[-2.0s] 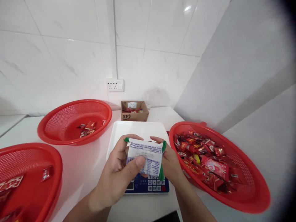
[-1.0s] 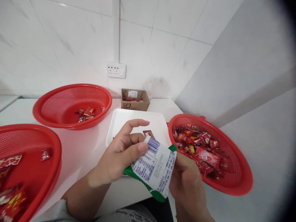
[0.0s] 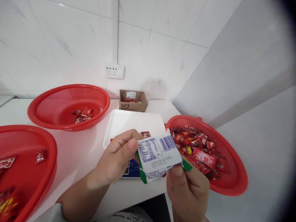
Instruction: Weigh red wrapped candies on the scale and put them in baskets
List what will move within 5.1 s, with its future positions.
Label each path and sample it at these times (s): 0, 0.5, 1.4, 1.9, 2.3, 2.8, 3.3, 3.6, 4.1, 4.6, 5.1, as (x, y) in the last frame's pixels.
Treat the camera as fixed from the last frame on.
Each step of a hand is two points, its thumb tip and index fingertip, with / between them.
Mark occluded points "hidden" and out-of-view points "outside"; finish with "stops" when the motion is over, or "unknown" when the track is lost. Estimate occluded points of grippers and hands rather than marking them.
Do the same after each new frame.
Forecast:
white and green snack packet: (160, 157) (158, 160) (158, 160) (158, 160) (158, 163) (157, 156) (159, 133) (158, 139) (160, 148) (138, 123) (135, 122)
left hand: (136, 139)/(141, 150) (137, 142)/(135, 155) (141, 139)/(137, 153) (138, 141)/(136, 156) (140, 146)/(140, 161) (138, 139)/(139, 148) (150, 140)/(152, 121) (149, 141)/(148, 119) (159, 164)/(164, 135) (139, 130)/(139, 113) (127, 142)/(134, 135)
right hand: (167, 165)/(160, 172) (186, 168)/(164, 163) (181, 167)/(167, 183) (179, 162)/(159, 170) (184, 166)/(157, 160) (173, 159)/(158, 154) (159, 153)/(155, 146) (170, 153)/(179, 139) (172, 136)/(171, 145) (155, 138)/(152, 134) (143, 145)/(138, 136)

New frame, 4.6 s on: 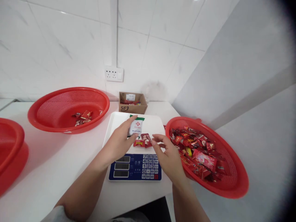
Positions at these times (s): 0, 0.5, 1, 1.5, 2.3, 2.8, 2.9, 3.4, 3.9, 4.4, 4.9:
red polka-dot candy packet: hidden hidden hidden hidden (167, 132) (160, 130) (160, 131) (164, 133) (162, 135) (162, 138) (148, 180)
dark red packet with white round label: hidden hidden hidden hidden (154, 149) (148, 136) (147, 136) (137, 133) (138, 132) (142, 143) (142, 143)
dark red candy packet: hidden hidden hidden hidden (155, 127) (145, 127) (146, 127) (143, 130) (143, 132) (140, 130) (140, 130)
left hand: (137, 133)/(137, 115) (126, 145)/(133, 137) (138, 134)/(140, 130) (140, 138)/(143, 133) (159, 165)/(153, 123) (149, 135)/(148, 121) (148, 133)/(148, 121) (138, 131)/(142, 124) (136, 133)/(141, 130) (139, 131)/(142, 124) (155, 174)/(159, 163)
right hand: (153, 140)/(151, 136) (143, 147)/(137, 139) (170, 137)/(168, 132) (167, 135)/(166, 134) (160, 134)/(161, 126) (156, 132)/(153, 128) (155, 132)/(153, 126) (159, 130)/(157, 127) (157, 135)/(155, 130) (157, 136)/(156, 131) (142, 184)/(141, 184)

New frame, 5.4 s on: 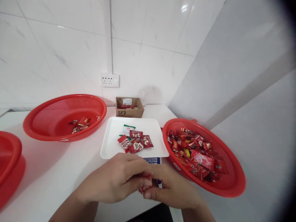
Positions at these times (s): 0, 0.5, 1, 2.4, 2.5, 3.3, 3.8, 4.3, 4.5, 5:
red polka-dot candy packet: (146, 185) (154, 143) (150, 142) (146, 142) (146, 142) (144, 143) (146, 144) (149, 140) (148, 140) (140, 150)
dark red candy packet: (147, 141) (147, 141) (147, 141) (147, 141) (147, 141) (147, 141) (147, 141) (156, 143) (155, 143) (147, 139)
left hand: (148, 177)/(154, 179) (137, 153)/(142, 148) (134, 147)/(135, 145) (132, 142)/(133, 137) (132, 142)/(134, 138) (124, 146)/(132, 141) (130, 140)/(130, 141) (137, 152)/(136, 148) (140, 148)/(135, 148) (138, 147)/(140, 141)
right hand: (141, 196)/(139, 193) (152, 146)/(152, 144) (150, 145)/(150, 139) (150, 144)/(149, 145) (150, 144)/(149, 145) (147, 149)/(147, 140) (147, 149)/(147, 140) (150, 145)/(152, 136) (149, 144)/(150, 136) (150, 144)/(147, 137)

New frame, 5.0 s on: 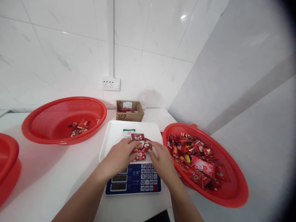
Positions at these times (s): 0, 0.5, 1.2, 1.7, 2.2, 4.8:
red polka-dot candy packet: (140, 155) (141, 153) (140, 139) (144, 144) (145, 144) (150, 147)
dark red packet with white round label: (138, 147) (139, 150) (139, 154) stops
dark red candy packet: (148, 146) (151, 145) (154, 143) (154, 144) (157, 146) (182, 169)
left hand: (138, 152)/(141, 146) (137, 155)/(139, 154) (134, 142)/(139, 140) (136, 144)/(140, 145) (144, 156)/(144, 155) (158, 212)/(158, 190)
right hand: (150, 149)/(147, 142) (153, 147)/(149, 143) (158, 146)/(154, 142) (159, 147)/(155, 142) (161, 148)/(157, 144) (176, 161)/(175, 161)

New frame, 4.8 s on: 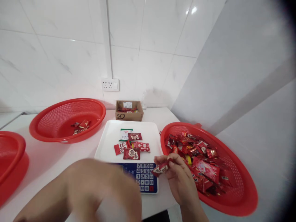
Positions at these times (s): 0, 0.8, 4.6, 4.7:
dark red candy packet: (161, 168) (148, 148) hidden hidden
red plastic basket: (6, 157) (6, 157) (60, 140) (63, 137)
left hand: (137, 210)/(143, 189) (138, 154)/(139, 135) (30, 159)/(30, 155) (34, 158)/(35, 154)
right hand: (167, 161)/(167, 161) (145, 147)/(144, 143) (164, 156)/(162, 153) (164, 156)/(162, 153)

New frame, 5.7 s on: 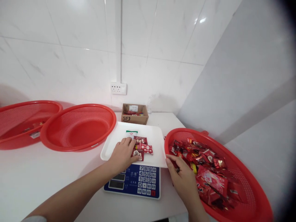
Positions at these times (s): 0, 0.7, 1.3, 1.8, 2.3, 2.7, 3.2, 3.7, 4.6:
white and green snack packet: (131, 134) (131, 134) (131, 134) (132, 133) (120, 131) (106, 128) (80, 124) stops
red polka-dot candy packet: (147, 149) (147, 149) (147, 149) (147, 149) (146, 140) (117, 116) hidden hidden hidden
dark red packet with white round label: (138, 155) (130, 149) (108, 145) (90, 141) (90, 141) hidden hidden hidden hidden
red plastic basket: (79, 128) (79, 128) (79, 128) (79, 128) (79, 128) (79, 128) (79, 127) (82, 118) (80, 118)
left hand: (140, 156)/(137, 145) (132, 150)/(133, 146) (111, 126)/(109, 120) (149, 155)/(147, 139) (143, 142)/(142, 138) (117, 118)/(115, 115) (103, 139)/(103, 131) (102, 130)/(104, 126) (115, 158)/(118, 153)
right hand: (168, 159)/(165, 157) (168, 160)/(165, 157) (167, 160)/(165, 157) (167, 159)/(165, 157) (167, 159)/(165, 157) (167, 160)/(165, 158) (167, 160)/(165, 157) (167, 159)/(166, 160) (138, 152)/(134, 145)

